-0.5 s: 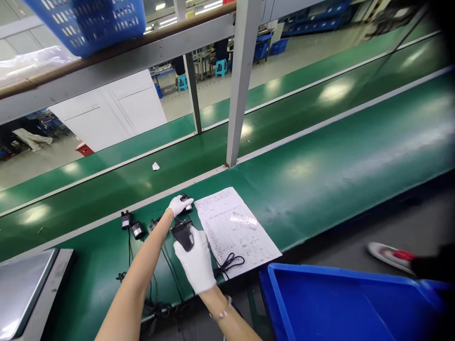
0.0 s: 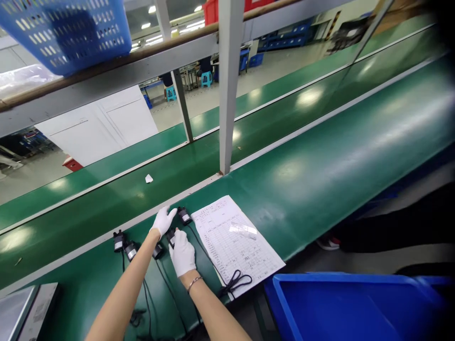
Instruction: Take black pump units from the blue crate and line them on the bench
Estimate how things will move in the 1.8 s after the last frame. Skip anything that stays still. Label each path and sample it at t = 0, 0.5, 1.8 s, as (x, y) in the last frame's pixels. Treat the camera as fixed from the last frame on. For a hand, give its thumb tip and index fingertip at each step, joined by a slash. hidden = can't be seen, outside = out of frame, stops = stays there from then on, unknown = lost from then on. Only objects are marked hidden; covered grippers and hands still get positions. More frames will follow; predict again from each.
small black pump with cord: (172, 237) (173, 246) (216, 275)
empty blue crate: (345, 309) (345, 309) outside
blue crate of black pumps: (439, 305) (439, 305) outside
left hand: (175, 209)/(171, 206) (176, 249)/(167, 241) outside
right hand: (173, 244)/(176, 229) (191, 255)/(183, 248) unknown

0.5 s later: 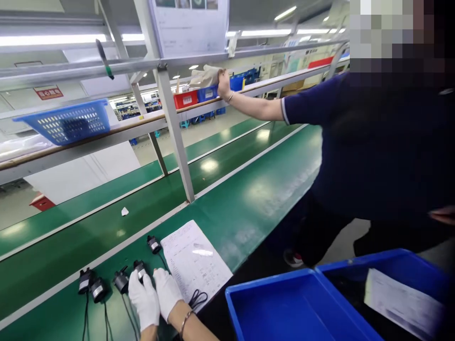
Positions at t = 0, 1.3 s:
small black pump with cord: (141, 272) (167, 283)
empty blue crate: (284, 311) outside
blue crate of black pumps: (387, 294) outside
left hand: (142, 273)/(137, 269) outside

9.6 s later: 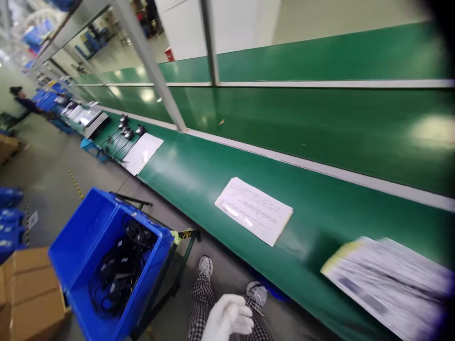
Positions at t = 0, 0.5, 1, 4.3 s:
large black pump unit: (133, 232) (133, 232) (125, 246) (122, 250)

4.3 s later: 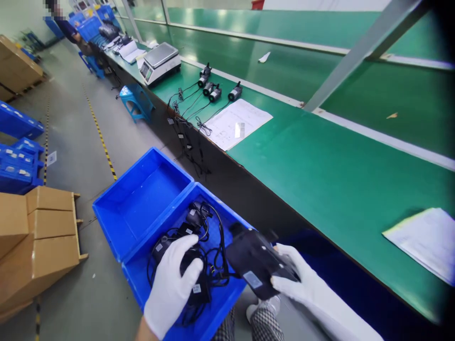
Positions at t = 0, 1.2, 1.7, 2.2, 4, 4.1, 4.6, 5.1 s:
large black pump unit: (257, 262) (265, 268) (355, 302) outside outside outside outside outside
stack of white paper forms: (425, 242) (425, 242) (425, 242) (425, 242) (425, 242) (425, 242) outside hidden
left hand: (199, 257)/(198, 239) (250, 262)/(230, 235) (305, 278)/(251, 237) (407, 284)/(306, 237) (417, 286)/(332, 245) (420, 287)/(331, 243) (438, 289)/(358, 247) outside/(383, 253)

